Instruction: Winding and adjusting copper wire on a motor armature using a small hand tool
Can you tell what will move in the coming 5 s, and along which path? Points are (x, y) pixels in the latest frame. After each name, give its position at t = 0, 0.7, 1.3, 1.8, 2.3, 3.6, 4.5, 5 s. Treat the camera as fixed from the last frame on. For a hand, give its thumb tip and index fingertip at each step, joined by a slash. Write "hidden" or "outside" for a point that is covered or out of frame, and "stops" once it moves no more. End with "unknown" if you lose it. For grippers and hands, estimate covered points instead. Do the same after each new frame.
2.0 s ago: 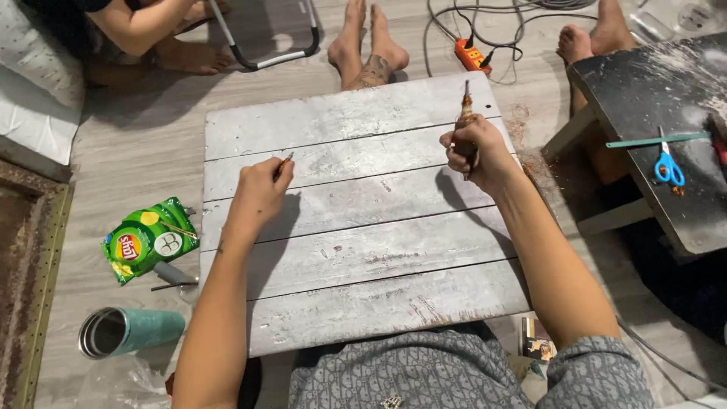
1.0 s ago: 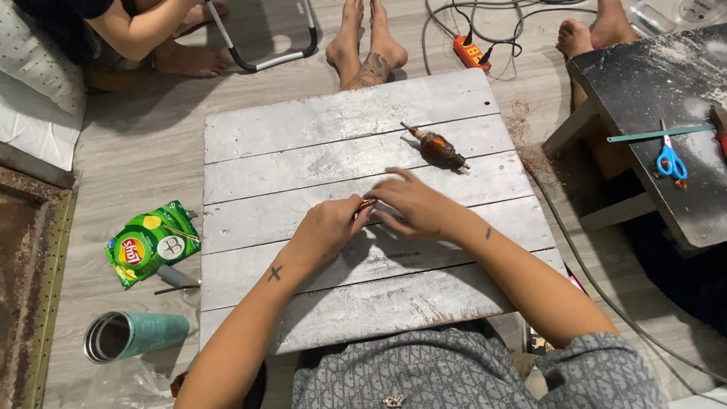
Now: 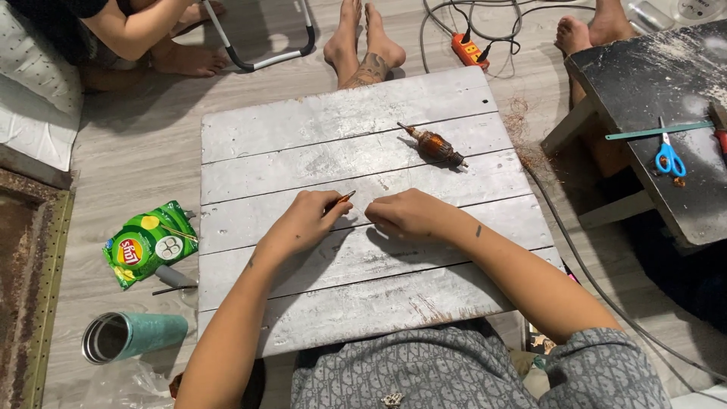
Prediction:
copper-wound motor armature: (435, 148) (435, 148) (435, 148) (435, 148) (435, 148) (432, 147) (466, 137) (468, 138)
thin rod tool wrapped in copper wire: (335, 203) (359, 204) (365, 216) (356, 196) (373, 217) (358, 198) (321, 179) (261, 158)
left hand: (345, 203)/(345, 216) (362, 208)/(355, 216) (377, 220)/(375, 227) (363, 197)/(357, 205) (378, 220)/(373, 222) (371, 196)/(361, 209) (335, 170)/(332, 188) (268, 144)/(271, 168)
right hand: (379, 221)/(375, 217) (375, 214)/(377, 214) (381, 203)/(373, 206) (380, 203)/(371, 205) (387, 195)/(382, 198) (431, 162)/(425, 134) (489, 121)/(437, 109) (480, 110)/(459, 121)

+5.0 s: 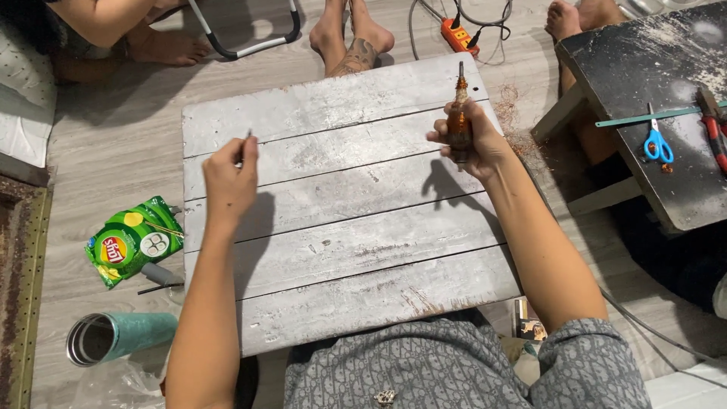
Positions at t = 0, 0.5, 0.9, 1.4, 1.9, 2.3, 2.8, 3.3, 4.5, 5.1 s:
copper-wound motor armature: (459, 125) (457, 134) (450, 132) (430, 126) (425, 129) (423, 139) stops
thin rod tool wrapped in copper wire: (243, 150) (209, 144) (164, 143) (191, 184) (329, 202) (315, 198) (319, 218) (308, 195) (315, 214) (318, 210)
left hand: (250, 135)/(255, 160) (215, 132)/(223, 158) (172, 133)/(179, 165) (204, 171)/(208, 190) (338, 202)/(319, 212) (326, 195)/(309, 210) (333, 222)/(320, 239) (315, 199)/(314, 209) (316, 223)/(310, 239) (323, 218)/(316, 233)
right hand: (472, 95)/(450, 108) (446, 102)/(444, 119) (459, 95)/(437, 116) (412, 133)/(428, 117) (413, 134)/(425, 112) (351, 205)/(337, 187) (342, 191)/(331, 196) (338, 206)/(326, 202) (341, 218)/(342, 227) (340, 207)/(341, 216)

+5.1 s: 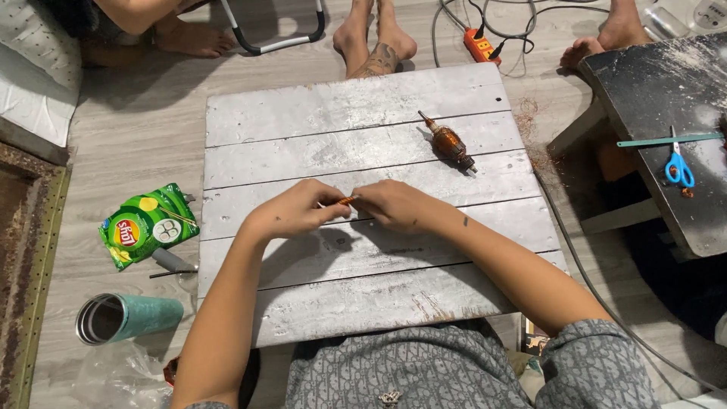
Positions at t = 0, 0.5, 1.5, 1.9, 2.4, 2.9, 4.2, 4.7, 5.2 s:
copper-wound motor armature: (449, 143) (449, 143) (458, 130) (463, 135) (474, 117) (489, 106) (478, 124) (472, 204) (471, 157)
thin rod tool wrapped in copper wire: (341, 202) (345, 184) (342, 178) (344, 179) (341, 176) (319, 164) (257, 138) (220, 57) (207, 112)
left hand: (346, 211)/(337, 225) (350, 192)/(350, 200) (354, 180)/(346, 196) (356, 179)/(349, 198) (356, 173)/(348, 193) (333, 160)/(326, 183) (260, 132)/(265, 159) (224, 61)/(226, 90) (94, 52)/(112, 39)
right hand: (361, 201)/(361, 211) (370, 188)/(367, 192) (465, 121)/(478, 92) (460, 152)/(456, 126) (464, 120)/(478, 102) (503, 89)/(485, 75) (484, 105)/(470, 116) (473, 229)/(467, 211) (450, 167)/(468, 161)

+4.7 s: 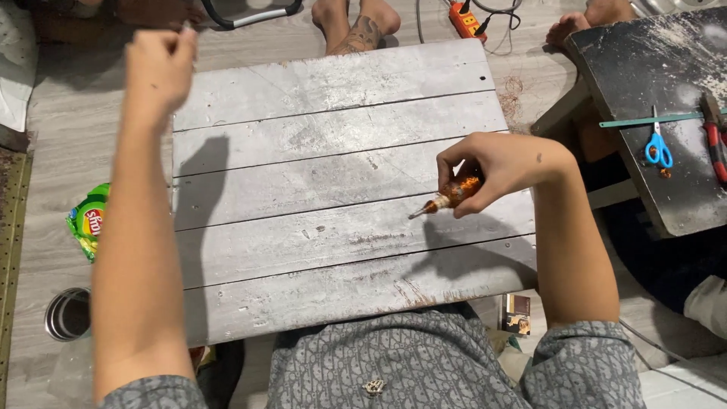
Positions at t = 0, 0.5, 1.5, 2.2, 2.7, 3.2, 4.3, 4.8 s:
copper-wound motor armature: (460, 191) (459, 141) (484, 100) (472, 111) (441, 93) hidden (439, 101) (439, 101)
thin rod tool wrapped in copper wire: (184, 30) (173, 92) (151, 223) (141, 228) (336, 230) (356, 192) (338, 185) (348, 207)
left hand: (189, 34)/(194, 67) (29, 21)/(54, 7) (163, 223)/(171, 236) (149, 224)/(150, 239) (344, 230)/(336, 234) (365, 191)/(351, 201) (343, 189)/(344, 199) (354, 211)/(344, 232)
right hand: (461, 217)/(455, 198) (437, 151)/(456, 144) (502, 78)/(474, 83) (461, 125)/(457, 102) (425, 100)/(445, 87) (408, 105)/(408, 71) (367, 191)/(370, 197) (365, 188)/(366, 194)

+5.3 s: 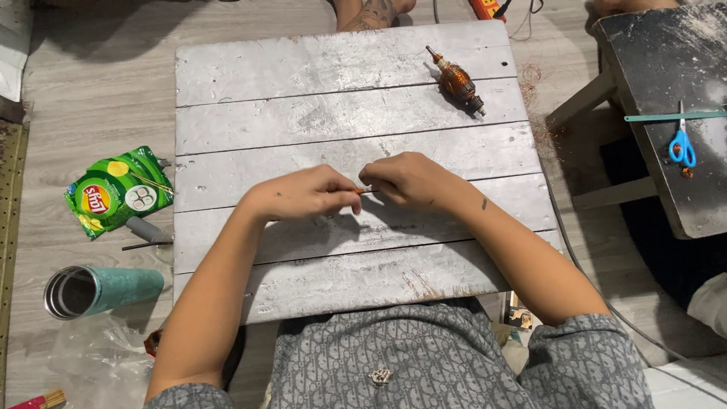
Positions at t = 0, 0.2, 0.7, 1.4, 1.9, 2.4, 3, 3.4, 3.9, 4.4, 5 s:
thin rod tool wrapped in copper wire: (352, 192) (356, 190) (355, 182) (354, 178) (347, 167) (358, 190) (358, 194) (348, 169) (349, 198) (338, 178) (328, 203)
left hand: (358, 195)/(344, 224) (359, 197)/(353, 218) (360, 188)/(351, 215) (360, 184)/(344, 211) (350, 173)/(345, 196) (359, 195)/(353, 218) (360, 200)/(351, 224) (352, 172)/(342, 199) (369, 200)/(356, 220) (356, 169)/(345, 193) (359, 182)/(355, 207)
right hand: (376, 177)/(362, 178) (374, 171)/(370, 177) (372, 173)/(366, 180) (377, 173)/(364, 174) (375, 179)/(379, 187) (368, 171)/(374, 179) (371, 169)/(376, 175) (368, 175)/(377, 180) (370, 164)/(375, 172) (372, 173)/(379, 183) (370, 166)/(376, 175)

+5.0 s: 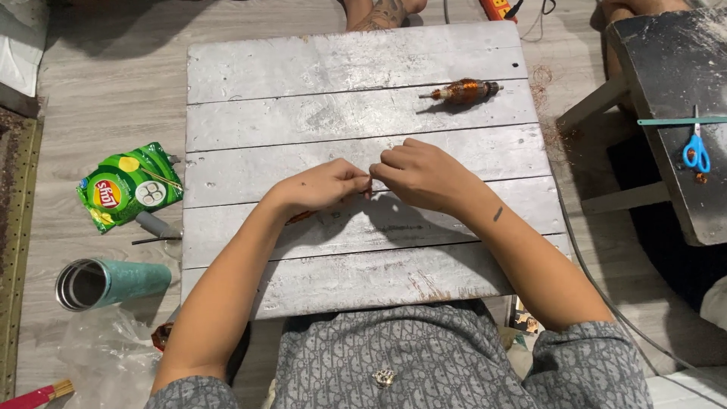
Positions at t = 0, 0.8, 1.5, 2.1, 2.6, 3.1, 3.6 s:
thin rod tool wrapped in copper wire: (336, 201) (338, 195) (340, 188) (336, 193) (344, 198) (338, 187) (339, 183)
left hand: (368, 181)/(362, 206) (367, 177)/(371, 197) (362, 173)/(367, 193) (362, 179)/(352, 199) (366, 188)/(356, 210) (356, 175)/(368, 196) (357, 168)/(370, 185)

